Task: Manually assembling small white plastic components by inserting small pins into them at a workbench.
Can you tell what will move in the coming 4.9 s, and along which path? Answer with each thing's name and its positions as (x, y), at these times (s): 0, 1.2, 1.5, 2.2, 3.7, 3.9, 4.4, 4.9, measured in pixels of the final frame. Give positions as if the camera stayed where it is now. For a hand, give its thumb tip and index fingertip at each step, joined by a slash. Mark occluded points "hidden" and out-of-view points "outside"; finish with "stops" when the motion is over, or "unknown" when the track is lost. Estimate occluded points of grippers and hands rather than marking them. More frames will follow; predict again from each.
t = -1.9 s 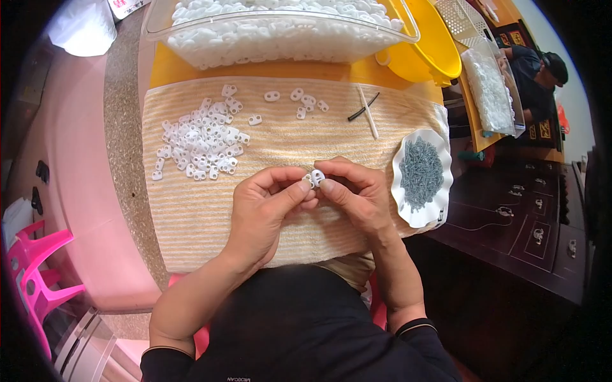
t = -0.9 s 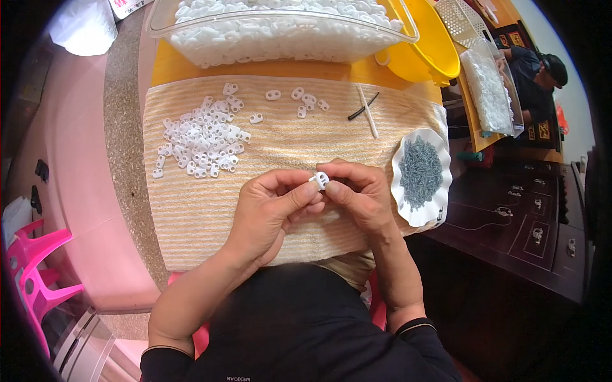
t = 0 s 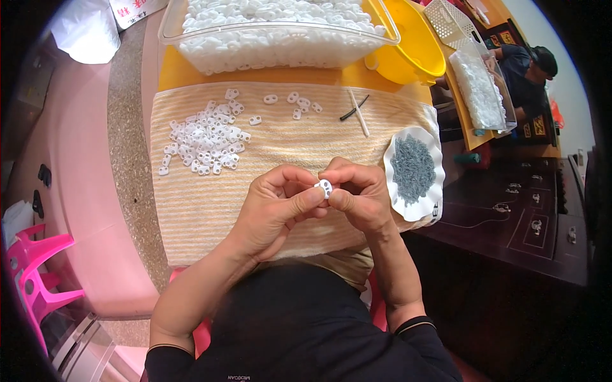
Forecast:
white plastic cord lock assembly: (323, 188) (420, 92) hidden hidden hidden hidden hidden hidden
small white plastic insert: (297, 114) (297, 114) (297, 114) hidden (336, 200) (334, 200) (338, 206) (337, 208)
left hand: (317, 191)/(317, 182) (319, 183)/(313, 184) (320, 184)/(318, 182) (321, 183)/(314, 173) (335, 206)/(336, 192) (337, 208)/(339, 189) (340, 213)/(339, 200) (339, 214)/(342, 199)
right hand: (332, 198)/(321, 177) (423, 89)/(420, 86) (436, 61)/(440, 55) (309, 109)/(307, 105) (348, 203)/(344, 192) (382, 208)/(384, 199) (393, 206)/(398, 198) (397, 206)/(400, 203)

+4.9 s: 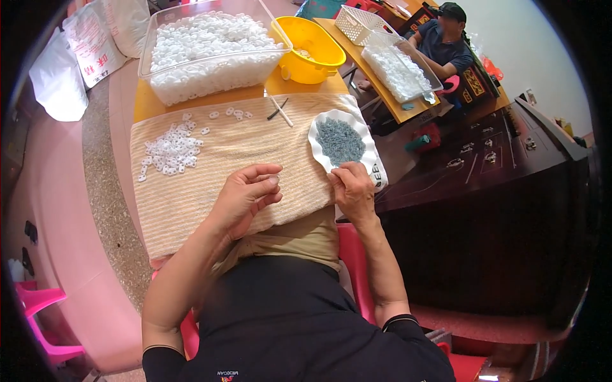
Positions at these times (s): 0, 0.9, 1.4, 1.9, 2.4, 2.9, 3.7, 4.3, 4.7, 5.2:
small white plastic insert: (275, 178) (277, 179) (273, 173) (269, 169) stops
small grey metal spring pin: hidden (298, 182) (279, 175) stops
right hand: (334, 174)/(337, 171) (307, 179)/(304, 174) (282, 179)/(279, 177) (278, 179)/(276, 175) (281, 178)/(279, 174) (279, 177)/(278, 175) (277, 177)/(276, 181) (280, 174)/(274, 179) (284, 173)/(277, 175) (280, 178)/(275, 177)

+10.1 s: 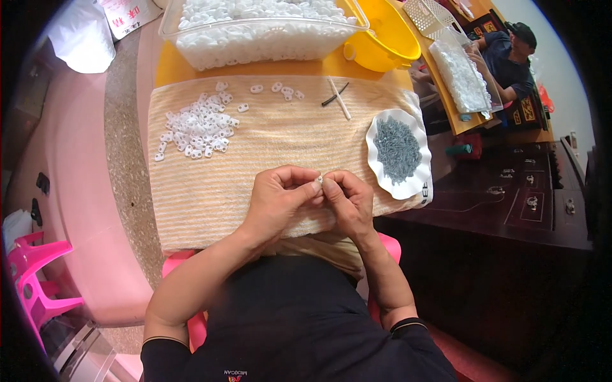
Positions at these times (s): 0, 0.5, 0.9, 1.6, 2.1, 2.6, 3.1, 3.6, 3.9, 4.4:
small white plastic insert: (318, 180) (319, 176) (318, 174) (322, 175) (306, 152) (300, 145) (293, 144) (289, 143) stops
small grey metal spring pin: (325, 179) (326, 177) (326, 174) (327, 174) (314, 149) (308, 142) (301, 141) (296, 138) (290, 136) (293, 141)
white two-hole plastic housing: (256, 89) (256, 89) (256, 89) (256, 89) (256, 89) (256, 91) hidden hidden hidden (309, 132)
left hand: (318, 183)/(318, 177) (317, 179)/(318, 174) (315, 177)/(317, 171) (320, 180)/(321, 172) (301, 157)/(303, 147) (292, 153)/(295, 141) (287, 150)/(290, 138) (283, 148)/(283, 137) stops
right hand: (326, 181)/(320, 185) (336, 176)/(323, 175) (330, 178)/(322, 174) (333, 176)/(326, 176) (324, 120)/(321, 117) (264, 92)/(264, 84) (284, 111)/(285, 105) (306, 121)/(309, 121) (306, 125)/(302, 121) (310, 141)/(307, 125)

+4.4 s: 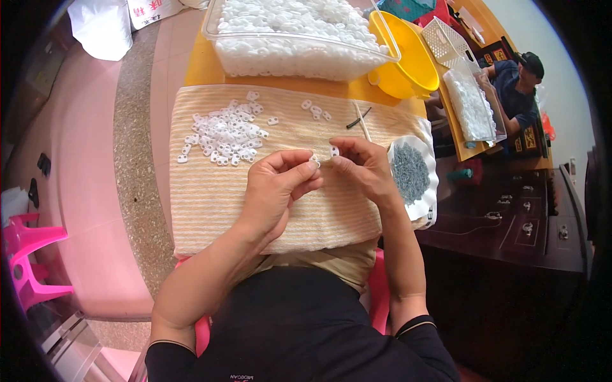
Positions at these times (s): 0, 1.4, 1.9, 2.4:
white two-hole plastic housing: (335, 152) (330, 160) (329, 164) (326, 166)
right hand: (334, 160)/(331, 145) (332, 169)/(327, 156) (331, 174)/(324, 159) (329, 177)/(322, 160)

